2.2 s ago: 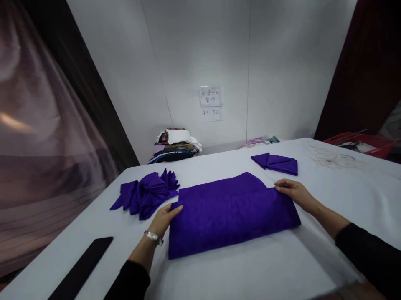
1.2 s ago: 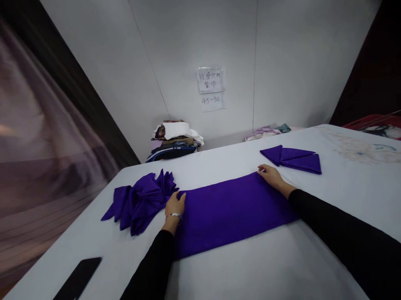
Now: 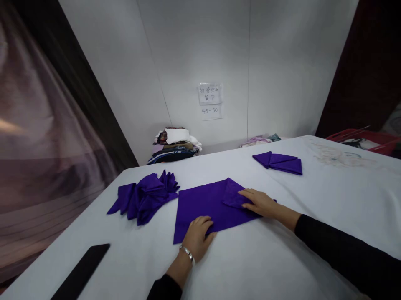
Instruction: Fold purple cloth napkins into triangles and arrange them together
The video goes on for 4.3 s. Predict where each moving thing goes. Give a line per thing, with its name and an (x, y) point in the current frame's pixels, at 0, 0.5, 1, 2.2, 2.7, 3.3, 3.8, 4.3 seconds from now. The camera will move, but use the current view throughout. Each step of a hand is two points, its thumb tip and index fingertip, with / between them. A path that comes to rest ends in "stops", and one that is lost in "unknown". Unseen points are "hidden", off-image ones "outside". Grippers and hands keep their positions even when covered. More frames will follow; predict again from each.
right hand: (243, 207)/(236, 195) (258, 187)/(253, 186) (266, 180)/(263, 179) (256, 172)/(256, 175) (255, 176)/(253, 172) (257, 173)/(254, 172) (262, 173)/(256, 169) (256, 177)/(254, 177)

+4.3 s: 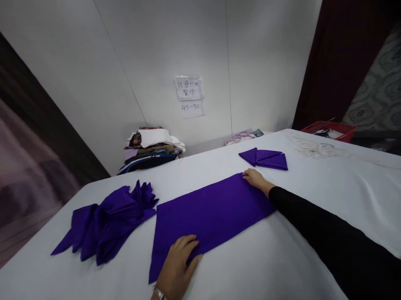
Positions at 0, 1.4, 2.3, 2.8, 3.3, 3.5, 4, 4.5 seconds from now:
purple cloth napkin: (209, 215) (218, 211) stops
left hand: (198, 256)/(200, 243) (176, 243)/(174, 234) (164, 227)/(162, 233) (163, 229)/(162, 231) (164, 230)/(158, 219) (161, 225)/(156, 215) (156, 228)/(152, 216) (155, 231)/(153, 219)

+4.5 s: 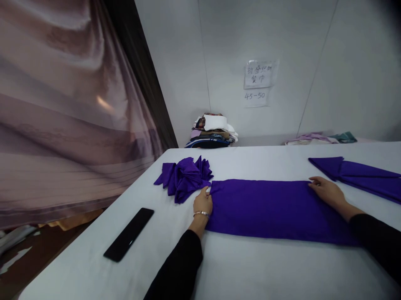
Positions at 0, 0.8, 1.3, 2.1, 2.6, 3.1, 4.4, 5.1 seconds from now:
left hand: (209, 196)/(208, 187) (212, 188)/(214, 185) (213, 188)/(214, 185) (238, 213)/(231, 199) (226, 210)/(214, 196) (239, 214)/(227, 198) (262, 194)/(248, 183) (227, 194)/(214, 185)
right hand: (310, 184)/(309, 181) (310, 183)/(309, 181) (309, 183)/(309, 179) (282, 225)/(278, 204) (328, 227)/(325, 209) (316, 225)/(312, 209) (296, 189)/(298, 180) (296, 189)/(298, 180)

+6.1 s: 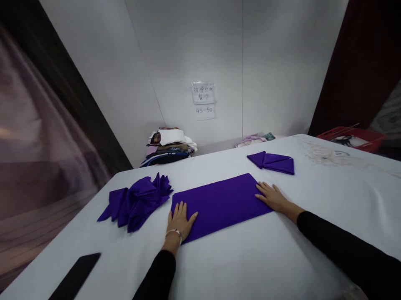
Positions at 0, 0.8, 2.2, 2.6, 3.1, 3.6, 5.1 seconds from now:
purple cloth napkin: (219, 203) (219, 203) (247, 196) stops
left hand: (195, 213)/(184, 204) (179, 225)/(170, 217) unknown
right hand: (256, 196)/(254, 187) (253, 205)/(251, 192) (255, 186)/(240, 187) (258, 184)/(248, 189) (259, 189)/(253, 180) (259, 184)/(255, 179) (272, 200)/(265, 190)

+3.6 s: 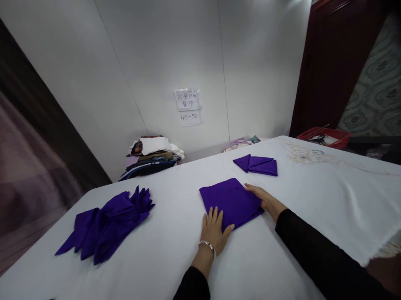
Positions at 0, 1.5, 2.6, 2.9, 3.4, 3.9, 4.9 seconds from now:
right hand: (244, 189)/(241, 185) (258, 205)/(250, 195) (249, 225)/(242, 208) (252, 224)/(246, 208) (252, 225)/(247, 208) (270, 212)/(266, 203) (261, 212)/(255, 211)

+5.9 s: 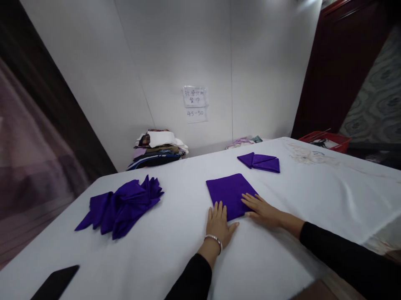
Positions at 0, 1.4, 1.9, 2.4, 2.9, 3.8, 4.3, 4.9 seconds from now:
purple cloth napkin: (233, 194) (233, 194) (233, 194) (236, 197) (233, 196) (217, 220) stops
left hand: (237, 223)/(226, 206) (243, 227)/(226, 208) (242, 227)/(226, 209) (237, 221)/(226, 208) (211, 214)/(217, 212) (202, 217)/(192, 207) (204, 216)/(191, 209) (201, 219)/(192, 210)
right hand: (246, 215)/(239, 200) (202, 205)/(197, 194) (195, 189)/(193, 181) (230, 178)/(227, 175) (239, 181)/(236, 180) (206, 218)/(200, 204) (217, 195)/(217, 185) (225, 219)/(222, 204)

